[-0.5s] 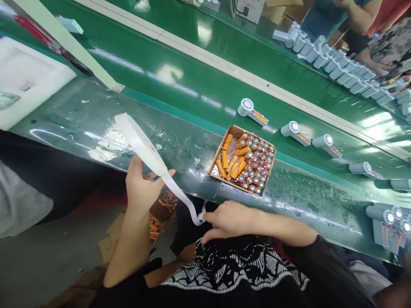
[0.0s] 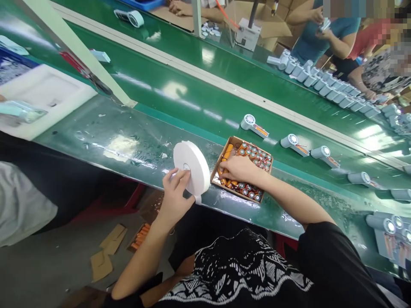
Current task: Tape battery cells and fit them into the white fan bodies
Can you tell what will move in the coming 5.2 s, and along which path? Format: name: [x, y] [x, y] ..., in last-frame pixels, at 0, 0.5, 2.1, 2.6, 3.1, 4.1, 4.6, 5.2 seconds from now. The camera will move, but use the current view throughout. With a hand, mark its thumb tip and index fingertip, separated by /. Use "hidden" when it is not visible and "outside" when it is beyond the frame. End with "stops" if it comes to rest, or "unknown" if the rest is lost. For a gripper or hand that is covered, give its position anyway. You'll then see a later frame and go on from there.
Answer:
white tape roll: [191, 168] [203, 177] [186, 165] [184, 165] [184, 165] [184, 165] [184, 165] [184, 168]
orange battery cell: [223, 167] [239, 161] [304, 166] [296, 167] [290, 168] [260, 115] [254, 123] [255, 128]
white fan body: [100, 56] [100, 56] [100, 56] [106, 55] [223, 94] [246, 120] [249, 121] [248, 123]
left hand: [189, 189]/[192, 172] [190, 194]/[210, 180] [184, 182]/[186, 163] [125, 61]/[114, 60] [216, 104]/[215, 104] [244, 118]/[242, 118] [246, 118]/[245, 118] [210, 158]/[211, 153]
right hand: [220, 175]/[222, 171] [245, 173]/[240, 167] [299, 167]/[318, 161] unknown

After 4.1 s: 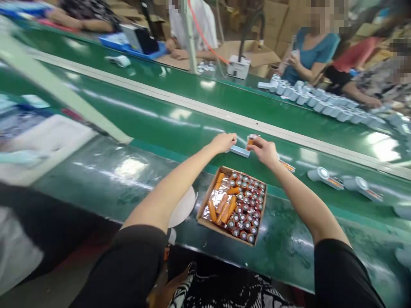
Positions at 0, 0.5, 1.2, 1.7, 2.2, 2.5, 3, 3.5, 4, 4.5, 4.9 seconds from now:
white tape roll: [182, 205] [182, 205] [174, 203] [176, 198] [177, 201] [178, 203] [203, 216] [198, 207] [212, 231] [182, 193] [182, 193]
orange battery cell: [251, 143] [248, 150] [248, 153] [278, 162] stops
white fan body: [237, 148] [242, 148] [240, 149] [270, 157] stops
orange battery cell: hidden hidden hidden hidden [211, 209] [215, 204] [235, 224] [240, 227] outside [290, 204] [286, 204]
left hand: [238, 143]/[237, 143] [241, 143]/[241, 142] [201, 190]/[204, 184] [174, 226]/[173, 205] unknown
right hand: [252, 145]/[250, 142] [246, 154]/[245, 149] [247, 155]/[248, 153] [201, 271]/[200, 236] [207, 213]/[213, 203] [217, 205]/[214, 191] [239, 220]/[252, 213] [234, 233]/[235, 205] [379, 205]/outside [285, 206]/[295, 199] [281, 207]/[287, 201]

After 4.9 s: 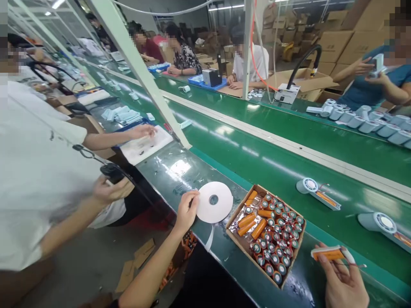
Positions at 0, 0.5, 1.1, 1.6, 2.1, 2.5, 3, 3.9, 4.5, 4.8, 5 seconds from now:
white tape roll: [214, 201] [213, 204] [213, 204] [213, 204] [213, 204] [213, 204] [215, 202] [208, 212] [214, 215] [220, 216] [219, 219]
orange battery cell: [329, 254] [325, 241] [322, 229] [342, 205] [288, 171] [279, 172] [287, 197] stops
white fan body: hidden [192, 126] [263, 151] [278, 170] [277, 172] [281, 167] [279, 189] stops
orange battery cell: hidden hidden hidden hidden hidden hidden hidden hidden [252, 228] [256, 232] [271, 227]
left hand: [195, 197]/[198, 200] [213, 130]/[204, 128] [252, 157]/[254, 155] [264, 173]/[265, 171] [273, 168]/[274, 167] [277, 168]/[277, 167] [212, 217]/[220, 202] [208, 235]/[208, 218] [200, 231]/[219, 227] [204, 234]/[227, 236] [215, 241]/[230, 233]

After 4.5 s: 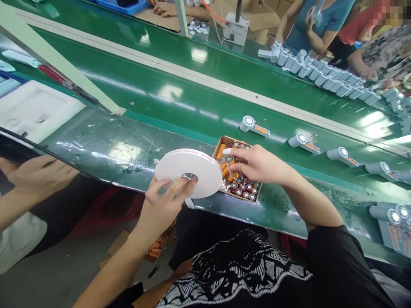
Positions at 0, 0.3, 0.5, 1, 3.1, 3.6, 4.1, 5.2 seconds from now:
white tape roll: [188, 174] [194, 171] [194, 174] [170, 176] [181, 174] [177, 174] [177, 170] [245, 165]
orange battery cell: [228, 168] [232, 170] [244, 161] [275, 168] hidden hidden [292, 188] [291, 187]
left hand: [177, 193]/[197, 181] [183, 192]/[207, 184] [196, 193]/[209, 179] [180, 197]/[178, 177] [174, 198]/[181, 177] [187, 193]/[183, 175] [186, 189]/[181, 172] unknown
right hand: [227, 167]/[219, 162] [227, 161]/[223, 156] [248, 161]/[246, 148] [277, 170]/[285, 155] unknown

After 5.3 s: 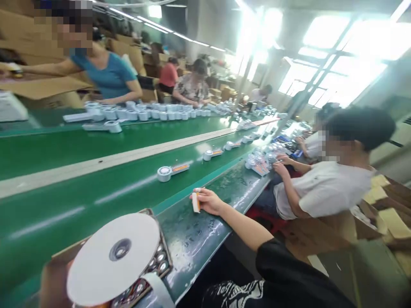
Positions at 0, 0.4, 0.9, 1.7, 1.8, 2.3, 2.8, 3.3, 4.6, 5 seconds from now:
orange battery cell: [196, 202] [183, 191] [172, 182] [177, 178] [177, 178] [176, 181] [175, 183] [172, 183] stops
right hand: [196, 198]/[195, 192] [179, 184]/[185, 184] [161, 175]/[158, 176] [175, 175]/[178, 174] [174, 177]/[178, 174] [174, 178]/[178, 175] [171, 179]/[176, 176] [170, 180]/[175, 176] stops

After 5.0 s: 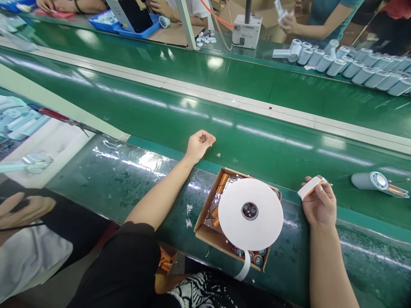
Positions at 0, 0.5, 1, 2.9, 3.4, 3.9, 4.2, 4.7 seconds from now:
left hand: [216, 137]/[209, 141] [217, 138]/[210, 141] [218, 138]/[208, 142] [220, 140]/[215, 141] [221, 138]/[220, 141] [222, 138]/[218, 143] [222, 140]/[216, 144] [205, 138]/[201, 145]

